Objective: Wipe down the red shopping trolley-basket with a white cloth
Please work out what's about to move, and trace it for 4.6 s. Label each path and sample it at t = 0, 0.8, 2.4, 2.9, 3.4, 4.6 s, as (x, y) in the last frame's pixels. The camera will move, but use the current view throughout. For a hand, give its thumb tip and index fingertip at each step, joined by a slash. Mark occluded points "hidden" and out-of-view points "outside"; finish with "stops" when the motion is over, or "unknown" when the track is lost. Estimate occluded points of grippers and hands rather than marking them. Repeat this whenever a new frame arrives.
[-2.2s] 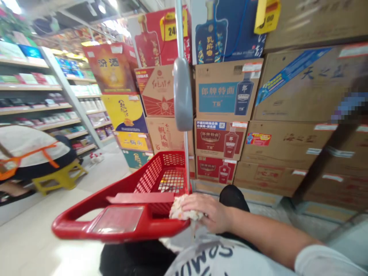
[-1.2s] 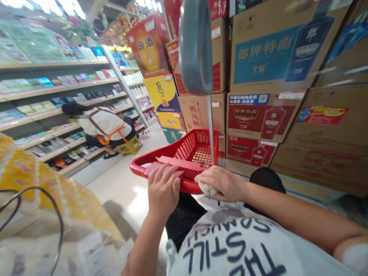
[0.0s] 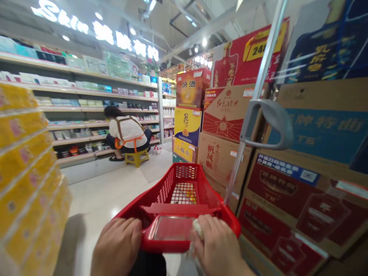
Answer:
red shopping trolley-basket: (181, 201) (184, 177) (166, 183) (169, 181) (169, 180) (176, 184)
white cloth: (197, 234) (199, 193) (193, 186) (200, 190) (188, 187) (198, 202)
left hand: (141, 225)/(139, 232) (163, 194)/(163, 201) unknown
right hand: (195, 233)/(196, 219) (200, 192)/(198, 181) (193, 197)/(190, 188) (194, 196)/(191, 187) (187, 203)/(184, 191) (194, 200)/(195, 190)

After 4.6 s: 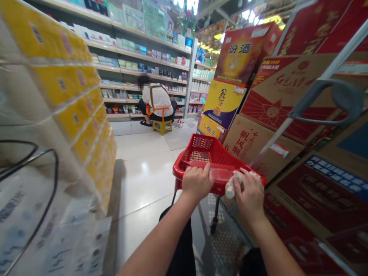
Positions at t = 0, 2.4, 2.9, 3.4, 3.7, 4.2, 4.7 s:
white cloth: (233, 185) (200, 182) (202, 186) (227, 180) (230, 176) (217, 191) (224, 195)
right hand: (229, 182)/(230, 173) (203, 176)/(202, 167) (208, 180)/(206, 170) (230, 178)/(227, 168) (230, 173)/(230, 166) (223, 190)/(222, 174) (232, 199)/(228, 185)

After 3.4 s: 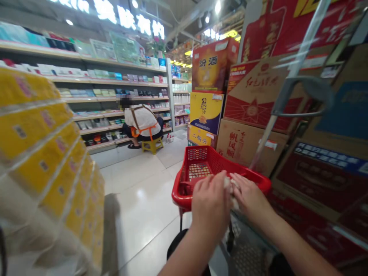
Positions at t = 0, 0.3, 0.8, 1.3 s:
red shopping trolley-basket: (210, 170) (208, 173) (204, 179) (206, 181)
white cloth: (230, 189) (232, 185) (223, 207) (232, 209)
left hand: (221, 187)/(217, 175) (212, 189)/(204, 191) (202, 197)/(200, 201) (203, 201)/(200, 204)
right hand: (232, 187)/(227, 176) (231, 182)/(230, 174) (229, 203)/(223, 185) (240, 211)/(232, 197)

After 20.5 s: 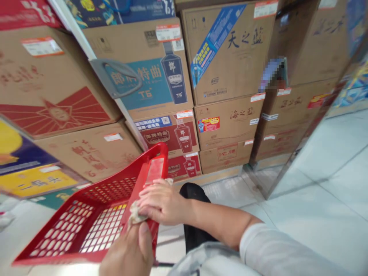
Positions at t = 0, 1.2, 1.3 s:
red shopping trolley-basket: (106, 215) (90, 224) (91, 224)
white cloth: (137, 212) (137, 193) (138, 192)
right hand: (145, 206)/(142, 205) (140, 197)/(134, 191) (140, 196)/(135, 190)

